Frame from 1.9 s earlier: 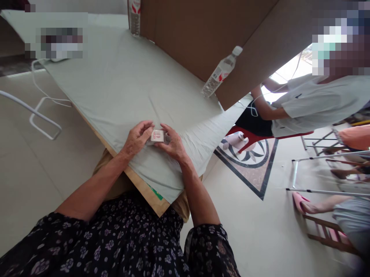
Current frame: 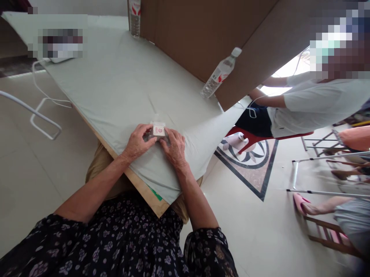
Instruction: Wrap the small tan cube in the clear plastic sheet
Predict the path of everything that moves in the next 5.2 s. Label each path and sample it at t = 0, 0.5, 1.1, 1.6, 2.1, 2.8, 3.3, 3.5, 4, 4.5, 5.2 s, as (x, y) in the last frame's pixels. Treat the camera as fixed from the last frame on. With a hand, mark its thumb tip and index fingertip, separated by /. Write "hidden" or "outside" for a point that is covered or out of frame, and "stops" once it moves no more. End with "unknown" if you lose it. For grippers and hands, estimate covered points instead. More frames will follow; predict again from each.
clear plastic sheet: (158, 131) (159, 131) (157, 131) (159, 131) (160, 133) (161, 134) (161, 131) (162, 122) (163, 122) (163, 121) (168, 123)
left hand: (154, 138)/(155, 127) (153, 131)/(154, 126) (152, 128)/(154, 125) (153, 130)/(155, 126) (153, 131)/(155, 127) (153, 134)/(157, 130) (155, 134)/(156, 128) (155, 132)/(154, 125) (157, 130)/(156, 124) (158, 133)/(157, 123) (154, 129)/(153, 128)
right hand: (161, 139)/(162, 128) (161, 139)/(161, 128) (160, 131)/(159, 129) (166, 125)/(163, 127) (161, 123)/(163, 130) (157, 121)/(158, 122) (157, 114)/(161, 113) (159, 105)/(163, 105) (164, 99)/(168, 99) (180, 99)/(182, 104) (176, 123)/(176, 124)

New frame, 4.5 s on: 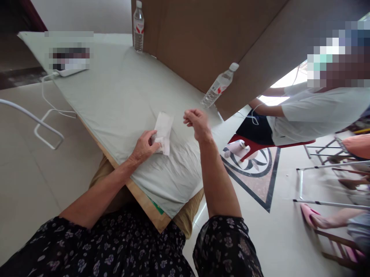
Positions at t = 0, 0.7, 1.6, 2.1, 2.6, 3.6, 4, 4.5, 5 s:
small tan cube with red print: (161, 144) (161, 144) (162, 141) (162, 141) (160, 141) (193, 139) stops
clear plastic sheet: (164, 132) (169, 133) (166, 131) (163, 138) (158, 139) (158, 139) (158, 139) (159, 140) (156, 142)
left hand: (159, 143)/(158, 133) (155, 139)/(154, 138) (150, 138)/(152, 132) (146, 131)/(146, 142) (149, 153)/(149, 137) (143, 153)/(143, 138) (152, 155)/(156, 145) stops
right hand: (181, 110)/(183, 115) (177, 133)/(176, 133) (166, 135)/(170, 127) (171, 159)/(166, 160) (161, 146)/(160, 132) (165, 141)/(165, 134) (167, 141)/(166, 135) (172, 125)/(170, 121) (161, 153)/(159, 144)

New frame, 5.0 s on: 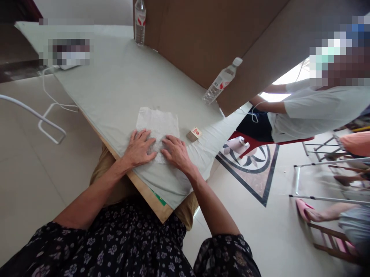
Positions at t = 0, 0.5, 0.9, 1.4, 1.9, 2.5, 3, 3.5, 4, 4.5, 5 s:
small tan cube with red print: (194, 135) (194, 135) (194, 134) (192, 133) (161, 137) (159, 137) (159, 138) (159, 138) (159, 138) (161, 139) (158, 143)
clear plastic sheet: (158, 133) (158, 133) (158, 133) (158, 133) (158, 133) (158, 133) (158, 133) (161, 137) (161, 130) (165, 129) (163, 133)
left hand: (154, 153)/(155, 141) (146, 149)/(147, 138) (145, 148)/(147, 138) (145, 149)/(147, 138) (145, 149)/(148, 138) (144, 149)/(148, 138) (144, 149)/(148, 138) (147, 149)/(147, 136) (155, 140)/(155, 140) (158, 137)/(156, 137) (155, 140)/(153, 143)
right hand: (163, 148)/(161, 140) (164, 151)/(163, 143) (187, 141)/(187, 136) (186, 135)/(192, 126) (160, 144)/(161, 128) (159, 144)/(158, 130) (163, 146)/(162, 131) (163, 155)/(157, 156) (166, 141)/(165, 142) (161, 137)/(163, 140) (160, 139)/(161, 143)

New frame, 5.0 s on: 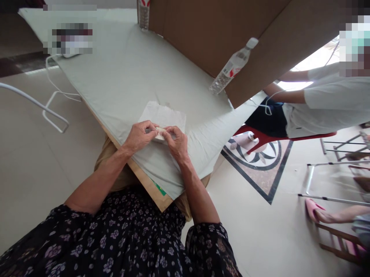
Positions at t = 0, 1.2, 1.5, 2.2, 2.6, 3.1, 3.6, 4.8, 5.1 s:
clear plastic sheet: (164, 121) (162, 127) (161, 123) (157, 125) (161, 126) (163, 127) (168, 126) (169, 132) (168, 131)
left hand: (157, 131)/(155, 134) (156, 133)/(156, 133) (157, 133)/(156, 132) (141, 131)/(135, 125) (146, 134)/(141, 132) (146, 135)/(141, 136) (150, 130)/(148, 131) (155, 140)/(161, 138) (156, 140)/(161, 138)
right hand: (162, 130)/(163, 134) (171, 130)/(169, 129) (158, 139)/(155, 139) (152, 139)/(153, 137) (151, 139)/(153, 137) (151, 138)/(153, 136) (152, 138)/(154, 136) (179, 140)/(187, 133) (174, 135)/(186, 127)

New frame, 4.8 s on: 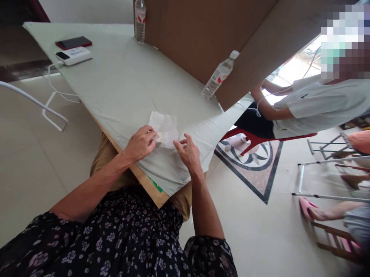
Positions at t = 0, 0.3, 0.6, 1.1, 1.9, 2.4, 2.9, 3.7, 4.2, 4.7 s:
clear plastic sheet: (164, 129) (163, 129) (163, 127) (162, 126) (157, 123) (157, 123) (158, 125) stops
left hand: (152, 140)/(157, 138) (153, 140)/(157, 138) (153, 140)/(158, 139) (155, 140)/(159, 141) (156, 139)/(160, 130) (153, 141)/(158, 130) (156, 139)/(156, 135) (157, 140)/(160, 135) stops
right hand: (174, 140)/(181, 134) (170, 135)/(181, 128) (166, 136)/(176, 125) (168, 135)/(175, 124) (158, 136)/(161, 124) (159, 142)/(153, 127) (169, 133)/(170, 122) (159, 118)/(164, 122) (159, 110)/(160, 115) (157, 113)/(159, 118)

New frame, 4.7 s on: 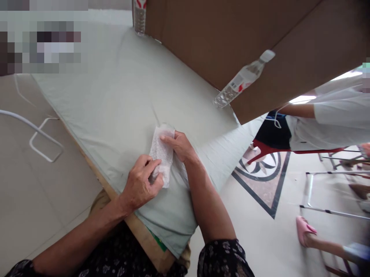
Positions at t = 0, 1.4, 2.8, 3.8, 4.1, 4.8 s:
small tan cube with red print: hidden hidden (164, 149) (162, 155) (162, 154) (158, 153)
clear plastic sheet: (162, 153) (152, 175) (164, 145) (162, 150) (162, 151) (157, 152)
left hand: (158, 171)/(163, 162) (152, 167)/(154, 158) (163, 144)/(157, 129) (161, 153)/(156, 130) (162, 151)/(158, 130) (156, 153)/(161, 135)
right hand: (159, 136)/(161, 138) (153, 175)/(142, 168) (161, 157)/(166, 133) (166, 141)/(165, 132) (163, 137)/(164, 128) (162, 149)/(156, 147)

